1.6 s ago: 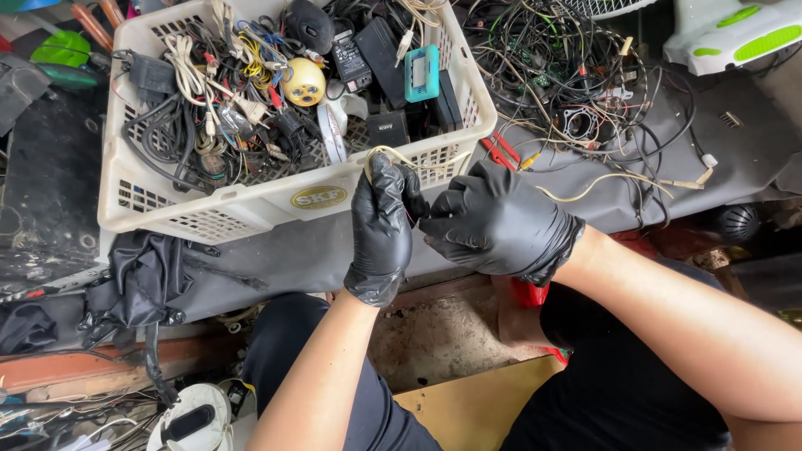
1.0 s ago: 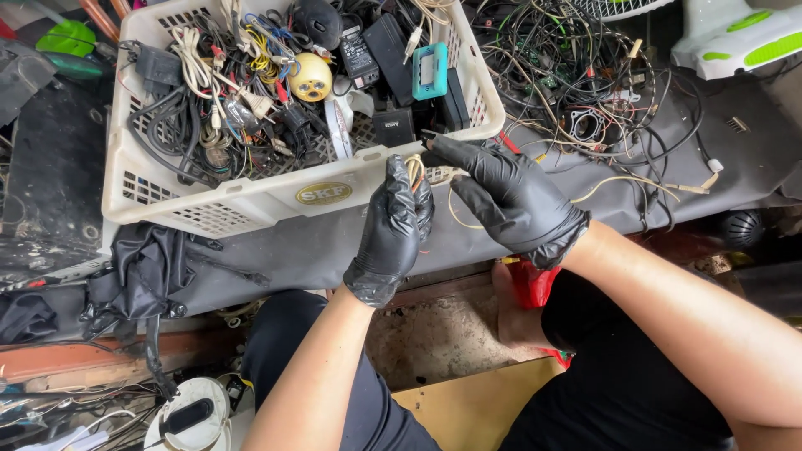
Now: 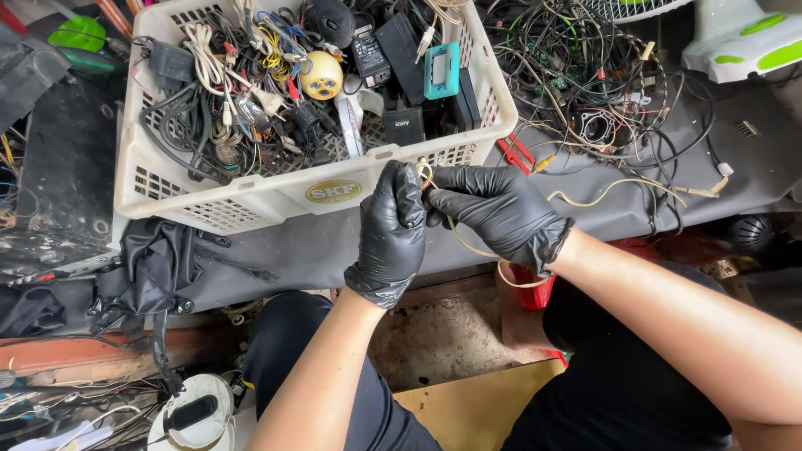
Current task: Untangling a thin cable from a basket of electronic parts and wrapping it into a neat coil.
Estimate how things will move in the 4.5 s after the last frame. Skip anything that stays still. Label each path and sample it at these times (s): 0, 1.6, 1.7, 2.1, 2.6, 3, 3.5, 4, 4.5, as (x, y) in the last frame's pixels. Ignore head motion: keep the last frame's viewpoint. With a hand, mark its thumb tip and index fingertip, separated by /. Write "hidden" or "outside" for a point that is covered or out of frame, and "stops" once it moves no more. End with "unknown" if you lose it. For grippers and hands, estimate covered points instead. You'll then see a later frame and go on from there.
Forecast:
thin cream cable: (429, 183) (416, 174) (422, 177) (498, 179) (617, 125) (453, 229) (416, 173) (511, 221) (439, 159)
left hand: (418, 184)/(411, 209) (394, 176)/(401, 193) (394, 176)/(400, 198) (401, 226)/(408, 220) (355, 220)/(361, 210) (436, 217)/(408, 164) (357, 194)/(348, 212) (422, 202)/(421, 187) (486, 218)/(472, 204)
right hand: (430, 202)/(427, 183) (429, 171)/(423, 159) (429, 173)/(423, 162) (566, 84)/(563, 90) outside (475, 194)/(459, 186) (645, 18)/(638, 48) (608, 60)/(613, 76) (514, 100)/(501, 129)

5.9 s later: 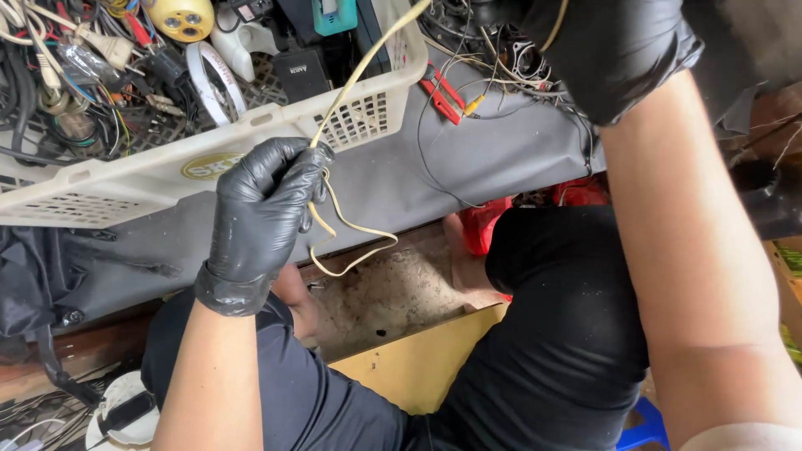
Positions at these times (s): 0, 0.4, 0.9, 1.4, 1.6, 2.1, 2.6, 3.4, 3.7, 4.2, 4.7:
thin cream cable: (320, 140) (292, 113) (354, 135) (364, 114) (365, 179) (362, 171) (358, 177) (350, 186) (309, 177) (307, 167) (290, 205)
left hand: (317, 158)/(322, 164) (284, 132)/(297, 131) (342, 160)/(335, 140) (340, 176)/(316, 138) (364, 198)/(334, 175) (374, 216)/(372, 211) (349, 192)/(341, 170) (365, 177)/(353, 166) (304, 154)/(292, 147) (291, 144)/(294, 135) (284, 142)/(292, 146)
right hand: (505, 19)/(488, 33) (510, 29)/(501, 29) (412, 130)/(375, 94) (552, 60)/(541, 72) (459, 84)/(459, 101) (365, 98)/(358, 52) (360, 120)/(356, 114) (356, 104)/(357, 117) (330, 172)/(329, 168) (329, 178)/(348, 214) (322, 207)/(321, 201)

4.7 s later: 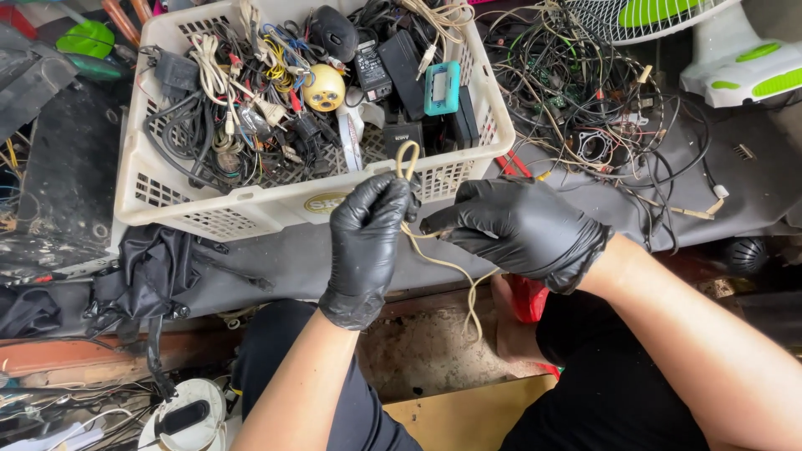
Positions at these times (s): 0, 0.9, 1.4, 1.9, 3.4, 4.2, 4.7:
thin cream cable: (407, 228) (441, 239) (452, 251) (442, 248) (443, 214) (446, 230) (447, 229)
left hand: (408, 182)/(412, 186) (442, 218)/(452, 218) (453, 229)/(462, 230) (432, 231)/(454, 224) (430, 206)/(428, 192) (442, 209)/(445, 198) (456, 210)/(459, 207)
right hand: (438, 230)/(436, 226) (448, 215)/(447, 203) (452, 229)/(448, 218) (463, 224)/(448, 209) (454, 180)/(454, 177) (449, 178)/(454, 184) (442, 180)/(447, 187)

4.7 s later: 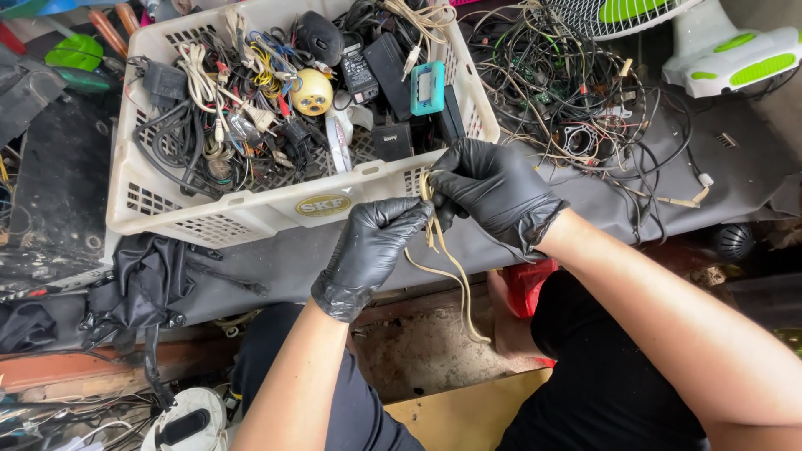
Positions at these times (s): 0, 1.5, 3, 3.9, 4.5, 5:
thin cream cable: (434, 225) (419, 193) (432, 200) (427, 188) (423, 186) (372, 209)
left hand: (441, 207)/(445, 203) (422, 198)/(428, 210) (421, 201)/(452, 212) (419, 207)/(415, 183) (409, 215)/(423, 211) (353, 185)/(365, 197)
right hand: (426, 178)/(432, 185) (434, 206)/(444, 201) (461, 172)/(474, 165) (436, 177)/(443, 181) (425, 179)/(432, 176) (408, 214)/(412, 212)

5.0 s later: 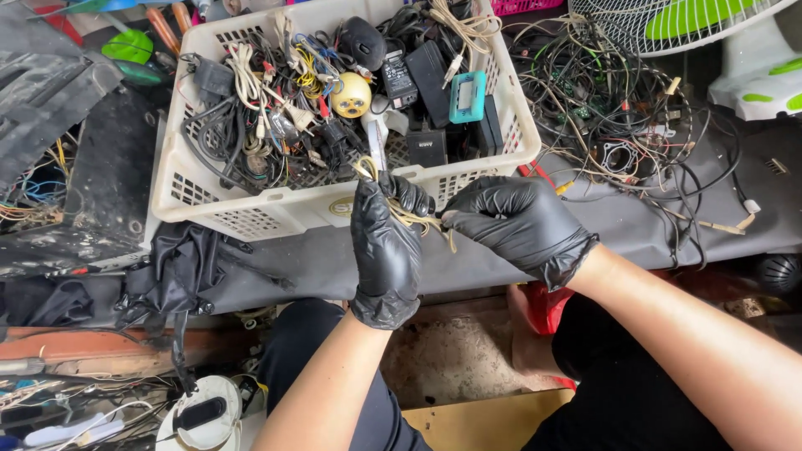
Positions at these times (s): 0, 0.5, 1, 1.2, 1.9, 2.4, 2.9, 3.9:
thin cream cable: (407, 215) (441, 209) (466, 225) (462, 230) (471, 218) (474, 212) (459, 208) (461, 207)
left hand: (391, 191)/(401, 203) (429, 219)/(430, 189) (463, 214)/(477, 209) (464, 215)/(481, 220) (470, 211)/(487, 225) (459, 200)/(476, 216) (465, 232)/(454, 200) (450, 207)/(454, 188)
right hand: (443, 223)/(447, 222) (478, 273)/(468, 261) (469, 229)/(485, 208) (472, 224)/(475, 217) (484, 213)/(473, 198) (495, 190)/(490, 191) (475, 187)/(479, 188) (462, 196)/(454, 169)

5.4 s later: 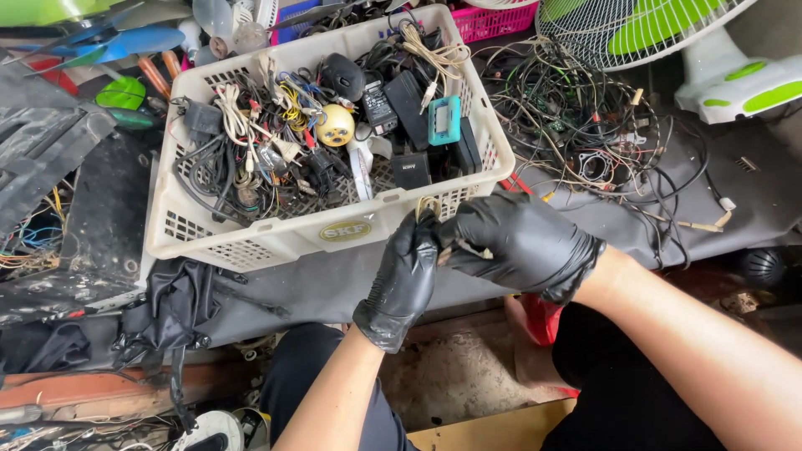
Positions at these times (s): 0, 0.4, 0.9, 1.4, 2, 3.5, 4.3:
thin cream cable: (439, 236) (451, 241) (466, 238) (462, 215) (479, 221) (500, 202) (480, 217)
left hand: (427, 213)/(444, 219) (458, 240)/(464, 235) (468, 241)/(474, 214) (442, 231)/(449, 220) (410, 216)/(425, 226) (437, 221)/(442, 217) (435, 218)/(424, 205)
right hand: (442, 258)/(457, 247) (460, 223)/(453, 222) (468, 210)/(480, 226) (600, 88)/(624, 120) (561, 121)/(563, 109) (554, 178)/(549, 166) (490, 220)/(488, 214)

